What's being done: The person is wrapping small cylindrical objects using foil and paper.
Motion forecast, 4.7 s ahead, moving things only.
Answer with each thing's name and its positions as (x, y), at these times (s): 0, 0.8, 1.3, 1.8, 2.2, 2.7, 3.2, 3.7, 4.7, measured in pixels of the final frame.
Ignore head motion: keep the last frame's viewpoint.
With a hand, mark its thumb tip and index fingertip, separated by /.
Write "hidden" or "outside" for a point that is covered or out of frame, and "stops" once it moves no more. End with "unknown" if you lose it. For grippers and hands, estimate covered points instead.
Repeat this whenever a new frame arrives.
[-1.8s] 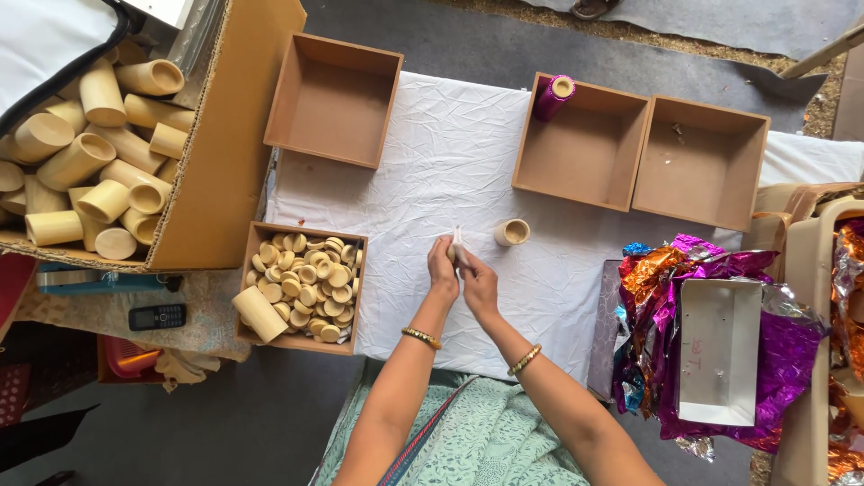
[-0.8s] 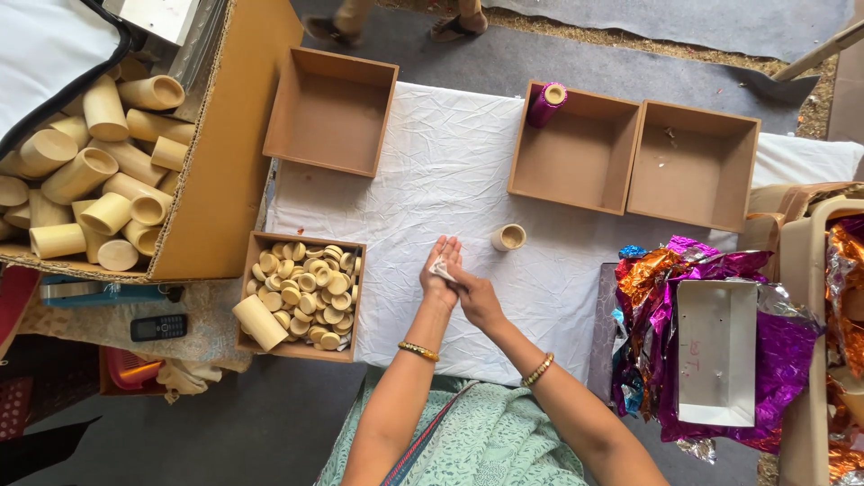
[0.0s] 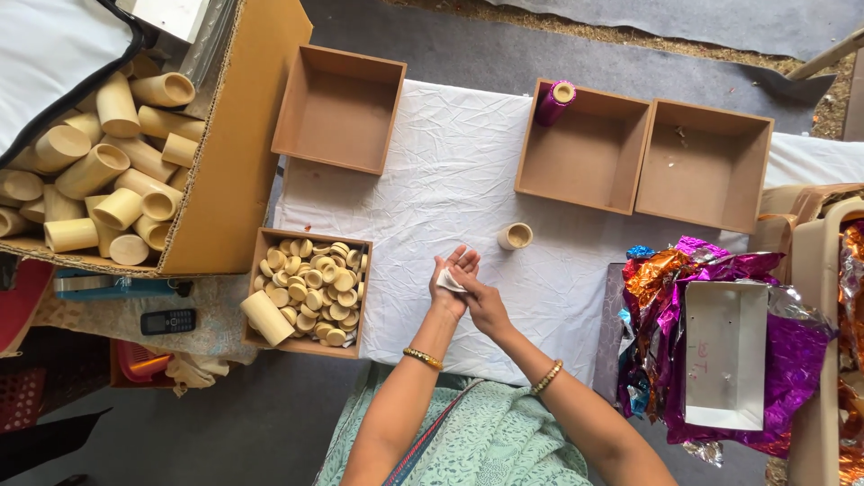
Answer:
small round wooden cap: hidden hidden hidden (446, 259) (451, 253) (456, 245) (461, 236) (473, 231) (439, 225)
folded whitish paper: (450, 281) (453, 279) (459, 257) (461, 289) (509, 270) (528, 256) (552, 258) stops
left hand: (435, 254)/(464, 246) (445, 261)/(455, 254) (460, 263)/(464, 249) (438, 241)/(439, 231) (448, 248)/(448, 226) (433, 248)/(436, 235) (465, 237)/(463, 229) (473, 241)/(464, 253) (650, 302)/(674, 285)
right hand: (465, 292)/(453, 271) (459, 293)/(455, 277) (470, 263)/(455, 245) (462, 286)/(457, 287) (512, 277)/(512, 270) (533, 261)/(546, 230) (487, 242)/(501, 214) (585, 274)/(591, 255) (687, 315)/(689, 306)

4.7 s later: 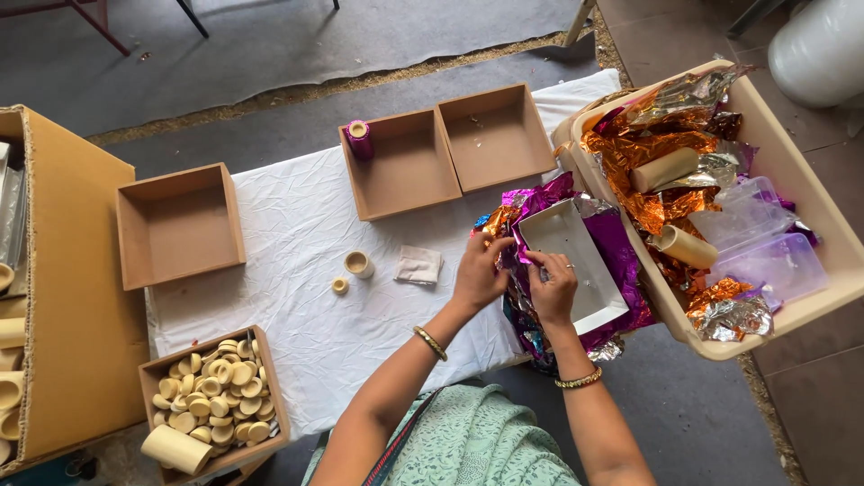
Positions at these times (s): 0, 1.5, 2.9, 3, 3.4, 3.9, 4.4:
hollow wooden cylinder: (359, 265) (341, 270) (349, 300) (348, 297) (347, 298) (343, 300) (351, 293)
purple and silver foil sheet: (520, 254) (400, 322) (351, 267) (352, 265) (351, 265) (344, 270) (341, 270)
left hand: (500, 264)/(508, 241) (366, 309)/(363, 293) (354, 332)/(318, 300) (350, 340)/(342, 302) (349, 317)/(351, 312) (351, 315)/(347, 310) (372, 311)/(363, 285)
right hand: (530, 261)/(528, 253) (371, 278)/(353, 246) (392, 329)/(364, 290) (393, 333)/(364, 292) (392, 337)/(366, 287) (388, 321)/(362, 286) (390, 301)/(367, 280)

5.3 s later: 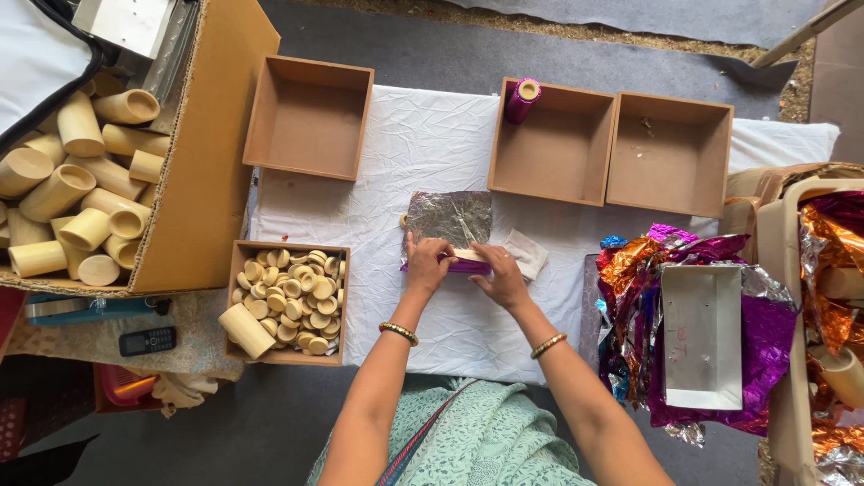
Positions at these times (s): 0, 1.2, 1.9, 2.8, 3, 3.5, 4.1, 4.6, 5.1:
left hand: (458, 261)/(452, 256) (453, 259)/(461, 241) (427, 246)/(435, 232) (459, 247)/(460, 226) (462, 244)/(460, 222) (464, 218)/(465, 197) (463, 226)/(465, 225) (461, 224)/(463, 224) (459, 216)/(459, 215)
right hand: (470, 275)/(474, 243) (477, 264)/(469, 241) (477, 263)/(469, 241) (470, 257)/(473, 230) (470, 253)/(472, 233) (471, 250)/(471, 232) (473, 245)/(476, 227) (475, 243)/(476, 213) (475, 247)/(473, 227)

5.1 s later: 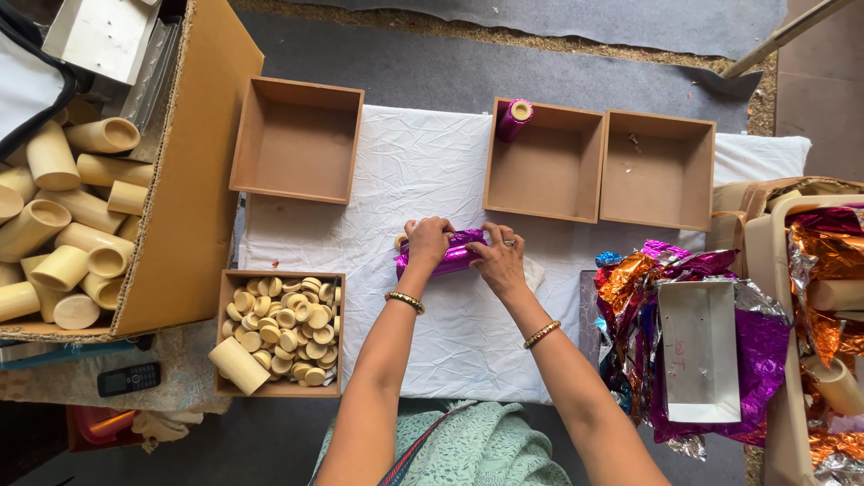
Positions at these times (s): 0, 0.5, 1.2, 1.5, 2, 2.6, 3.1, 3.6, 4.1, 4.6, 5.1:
left hand: (452, 234)/(452, 233) (462, 270)/(464, 249) (457, 268)/(466, 247) (461, 281)/(468, 255) (452, 283)/(468, 260) (459, 282)/(461, 256) (462, 271)/(459, 244) (461, 271)/(454, 248) (458, 262)/(457, 250) (437, 265)/(436, 251) (455, 273)/(463, 247)
right hand: (470, 266)/(468, 247) (470, 255)/(467, 241) (469, 232)/(468, 229) (468, 232)/(467, 231) (465, 235)/(469, 232) (467, 236)/(466, 233) (473, 240)/(467, 238) (474, 254)/(466, 252) (469, 271)/(468, 252) stops

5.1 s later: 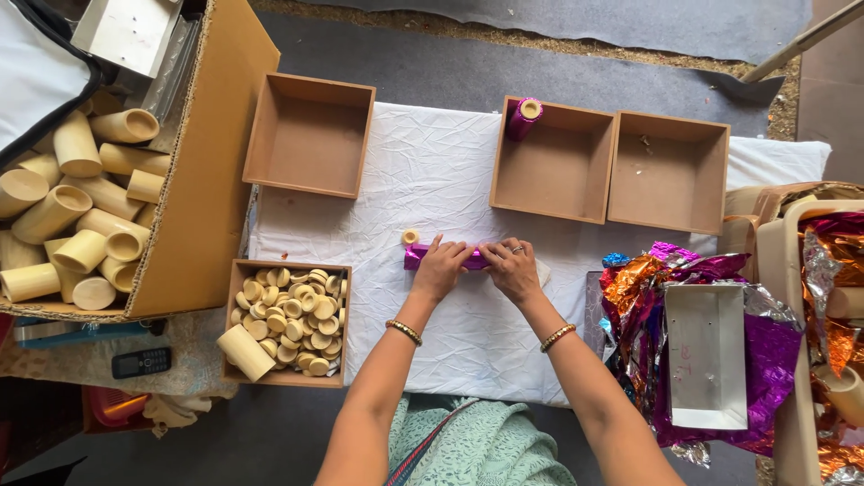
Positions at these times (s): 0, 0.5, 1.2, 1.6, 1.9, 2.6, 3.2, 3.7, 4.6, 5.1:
purple and silver foil sheet: (455, 257) (453, 256) (453, 259) (447, 262) (459, 248) (477, 247) (473, 254) (475, 260) (468, 257) (468, 257)
left hand: (466, 271)/(474, 245) (467, 269)/(474, 244) (466, 266)/(464, 232) (450, 258)/(441, 231) (436, 261)/(435, 236) (476, 260)/(465, 249) (465, 259)/(465, 253) (470, 261)/(476, 253) (475, 254)/(478, 244) (470, 255)/(476, 246)
right hand: (485, 268)/(481, 246) (500, 269)/(500, 245) (472, 265)/(464, 245) (468, 269)/(461, 246) (469, 269)/(470, 241) (469, 269)/(471, 251) (471, 270)/(470, 248) stops

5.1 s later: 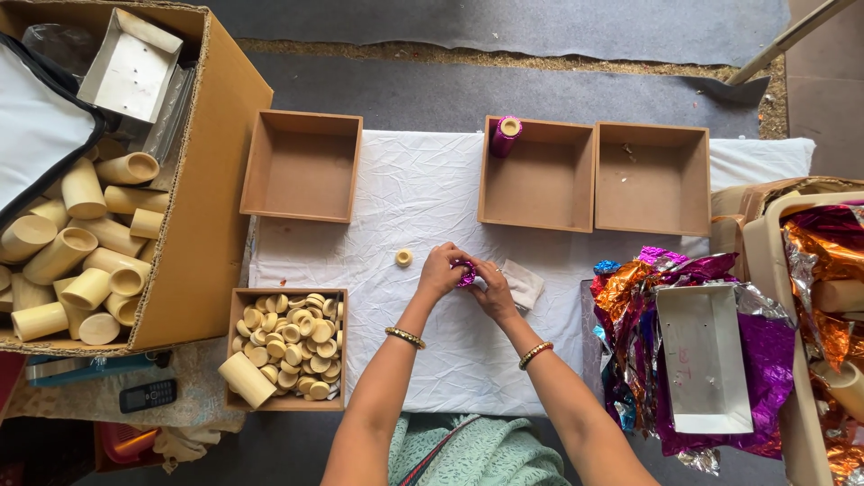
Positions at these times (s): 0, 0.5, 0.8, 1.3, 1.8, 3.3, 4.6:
purple and silver foil sheet: (464, 273) (462, 273) (463, 275) (465, 273) (465, 273) (489, 238) (493, 234)
left hand: (466, 271)/(471, 262) (458, 278)/(467, 261) (446, 273)/(452, 256) (466, 292)/(464, 270) (469, 285)/(467, 272) (460, 269)/(449, 252) (425, 277)/(415, 261)
right hand: (464, 288)/(465, 258) (464, 288)/(465, 259) (467, 288)/(467, 261) (467, 286)/(467, 261) (470, 287)/(467, 261) (485, 251)/(497, 224) (499, 249)/(527, 225)

